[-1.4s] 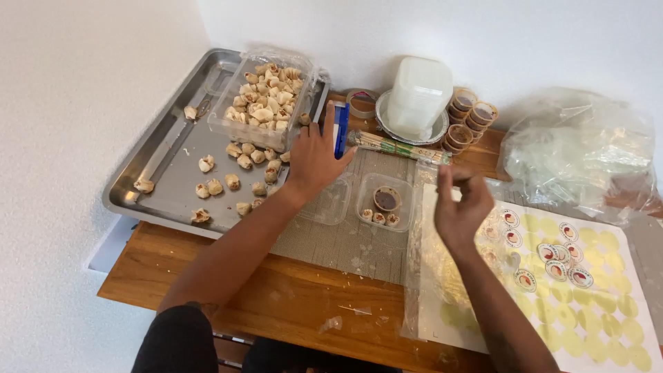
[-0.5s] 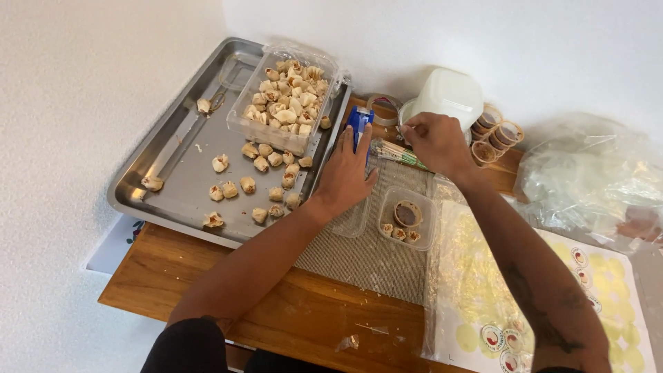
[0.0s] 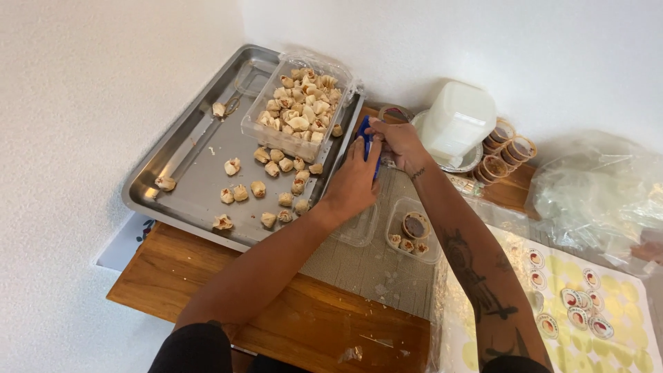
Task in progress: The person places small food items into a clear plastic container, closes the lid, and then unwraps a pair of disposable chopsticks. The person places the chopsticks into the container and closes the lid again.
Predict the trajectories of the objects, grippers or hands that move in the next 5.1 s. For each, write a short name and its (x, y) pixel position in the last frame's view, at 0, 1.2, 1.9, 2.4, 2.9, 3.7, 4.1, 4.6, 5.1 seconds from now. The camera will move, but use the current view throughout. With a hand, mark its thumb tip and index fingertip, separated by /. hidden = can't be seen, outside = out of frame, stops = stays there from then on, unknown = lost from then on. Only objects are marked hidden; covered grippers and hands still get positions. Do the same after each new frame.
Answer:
small cup of brown sauce: (415, 225) (415, 225) (415, 225) (415, 225) (415, 225) (415, 225) (413, 227) (417, 206) (388, 223)
left hand: (375, 179)/(377, 136) (374, 180)/(379, 135) (375, 179)/(376, 135) (375, 178)/(375, 137) (375, 182)/(374, 140) (377, 191)/(393, 129) (373, 179)/(395, 130) (405, 242)/(415, 201) (383, 211)/(400, 213)
right hand: (373, 117)/(369, 130) (372, 108)/(376, 108) (371, 110)/(376, 112) (374, 109)/(379, 111) (370, 115)/(377, 120) (422, 221)/(461, 165) (412, 241)/(443, 179) (421, 218)/(487, 173) (407, 237)/(418, 185)

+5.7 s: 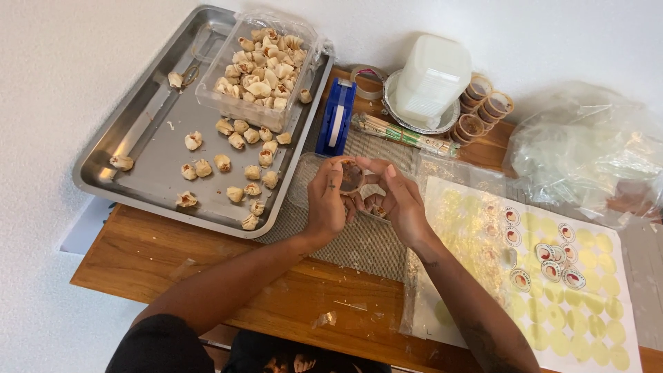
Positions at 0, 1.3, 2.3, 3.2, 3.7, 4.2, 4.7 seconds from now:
small cup of brown sauce: (349, 177) (345, 175) (349, 178) (342, 183) (338, 178) (339, 182) (346, 191)
left hand: (335, 166)/(355, 158) (354, 172)/(356, 167) (360, 175)/(361, 169) (352, 173)/(356, 165) (346, 169)/(347, 155) (347, 173)/(352, 164) (356, 186)/(359, 177)
right hand: (393, 167)/(363, 156) (389, 173)/(366, 158) (379, 174)/(368, 163) (366, 185)/(352, 191) (375, 185)/(354, 159) (365, 194)/(356, 164) (357, 212)/(365, 184)

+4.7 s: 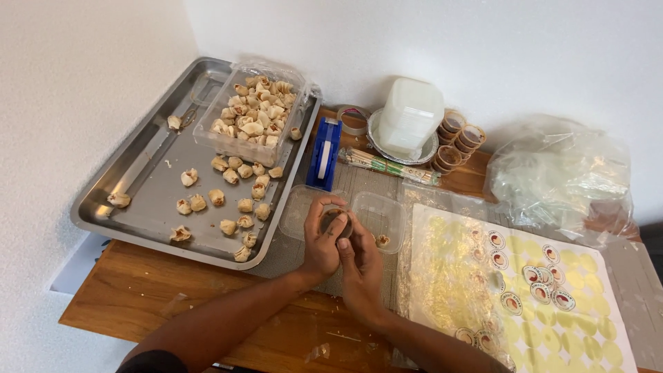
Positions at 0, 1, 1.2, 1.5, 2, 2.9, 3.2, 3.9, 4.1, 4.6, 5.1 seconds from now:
small cup of brown sauce: (335, 222) (328, 224) (332, 226) (332, 227) (330, 229) (334, 226) (334, 228) (341, 218) (352, 225) (376, 221) (370, 219)
left hand: (342, 216)/(345, 207) (340, 216)/(338, 218) (344, 219)/(341, 221) (342, 217)/(341, 219) (344, 221)/(338, 220) (346, 220)/(340, 221) (343, 221)/(340, 220) (334, 205)/(338, 194) (336, 208)/(354, 210) (349, 224)/(352, 208) (349, 227)/(355, 212)
right hand: (343, 241)/(350, 213) (340, 240)/(349, 211) (346, 243)/(349, 216) (345, 242)/(348, 217) (342, 245)/(349, 217) (339, 243)/(359, 210) (340, 243)/(349, 213) (335, 239)/(362, 184) (350, 237)/(363, 188) (367, 221)/(387, 222) (366, 219)/(386, 219)

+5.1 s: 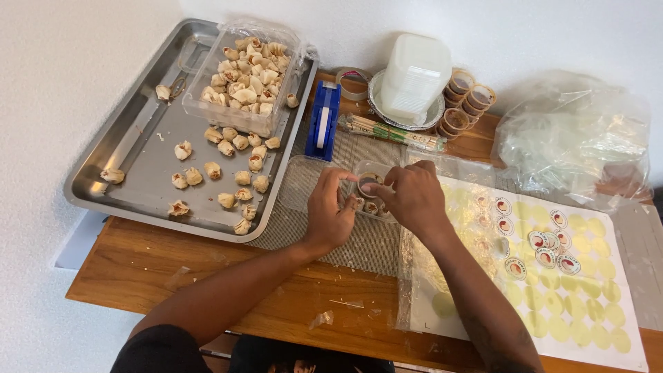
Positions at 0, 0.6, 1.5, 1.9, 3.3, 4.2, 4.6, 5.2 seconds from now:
small cup of brown sauce: (369, 186) (382, 199) stops
small clear plastic container with dumplings: (373, 191) (378, 193) (381, 196) (390, 190) (374, 186) (377, 188) (372, 188) (371, 190)
clear square plastic lid: (299, 182) (299, 182) (299, 182) (304, 183) (369, 170) (411, 151) (400, 163) (383, 177)
left hand: (349, 197)/(355, 181) (348, 198)/(359, 172) (342, 191)/(350, 166) (343, 206)/(344, 166) (344, 173)/(340, 151) (367, 219)/(374, 167) (388, 222)/(341, 173) (371, 222)/(356, 150)
right hand: (367, 188)/(388, 187) (416, 205)/(375, 155) (375, 220)/(372, 179) (394, 222)/(385, 163) (360, 211)/(371, 137) (386, 161)/(418, 131) (379, 173)/(410, 138) (369, 176)/(387, 157)

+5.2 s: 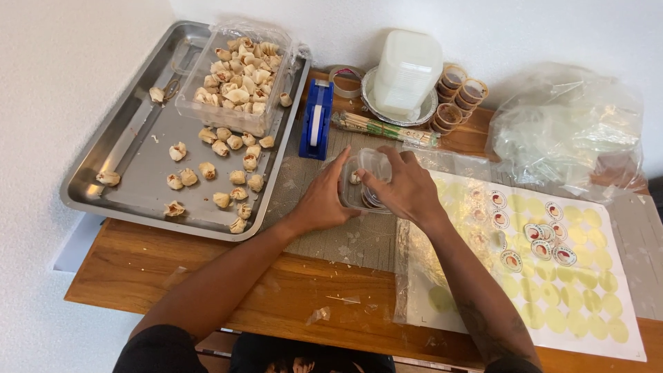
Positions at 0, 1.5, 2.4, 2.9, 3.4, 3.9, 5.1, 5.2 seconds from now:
small cup of brown sauce: (372, 194) (371, 183) (374, 187) (376, 189) (378, 187) (375, 192) (365, 208) (367, 208)
small clear plastic container with dumplings: (365, 185) (368, 180) (370, 181) (369, 183) (373, 183) (369, 185) (361, 201) (361, 200)
clear square plastic lid: (375, 172) (369, 176) (370, 177) (369, 179) (373, 177) (370, 181) (361, 199) (361, 198)
left hand: (366, 217)/(349, 146) (368, 205)/(347, 136) (384, 213)/(354, 153) (379, 208)/(352, 158) (368, 194)/(356, 156) (348, 170)/(351, 161) (346, 167)/(361, 199) (348, 167)/(361, 197)
right hand: (361, 171)/(380, 152) (403, 137)/(375, 149) (406, 153)/(391, 182) (403, 153)/(387, 179) (409, 152)/(391, 189) (409, 155)/(391, 186) (372, 147)/(362, 178) (362, 151)/(358, 179)

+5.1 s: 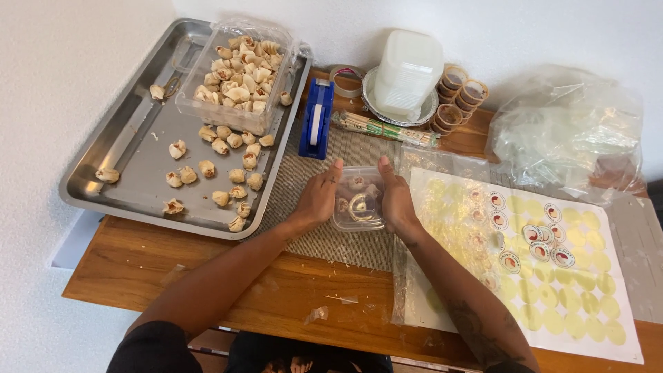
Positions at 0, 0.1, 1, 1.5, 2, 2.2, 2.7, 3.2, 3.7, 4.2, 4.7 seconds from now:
small cup of brown sauce: (363, 206) (363, 206) (361, 182) (363, 188) (360, 171) (357, 182) (352, 191) (344, 176) (351, 201) (348, 201) (372, 203)
small clear plastic container with dumplings: (359, 200) (360, 200) (355, 186) (358, 192) (363, 181) (360, 188) (358, 197) (356, 180) (363, 197) (357, 194) (372, 193)
clear square plastic lid: (359, 198) (360, 198) (355, 184) (358, 190) (364, 178) (360, 185) (358, 194) (356, 177) (363, 195) (357, 192) (372, 192)
left hand: (345, 167)/(360, 199) (347, 166)/(360, 197) (332, 148)/(353, 169) (333, 167)/(346, 194) (323, 156)/(336, 170) (332, 155)/(345, 167) (333, 166)/(346, 193) (320, 155)/(336, 162) (343, 155)/(359, 178) (332, 157)/(347, 193) (337, 176)/(346, 206)
right hand: (371, 147)/(361, 178) (361, 150)/(357, 178) (376, 139)/(357, 172) (385, 161)/(370, 191) (391, 156)/(378, 153) (385, 153)/(370, 161) (380, 156)/(371, 181) (387, 165)/(378, 163) (387, 155)/(365, 164) (383, 158)/(369, 185) (397, 142)/(386, 155)

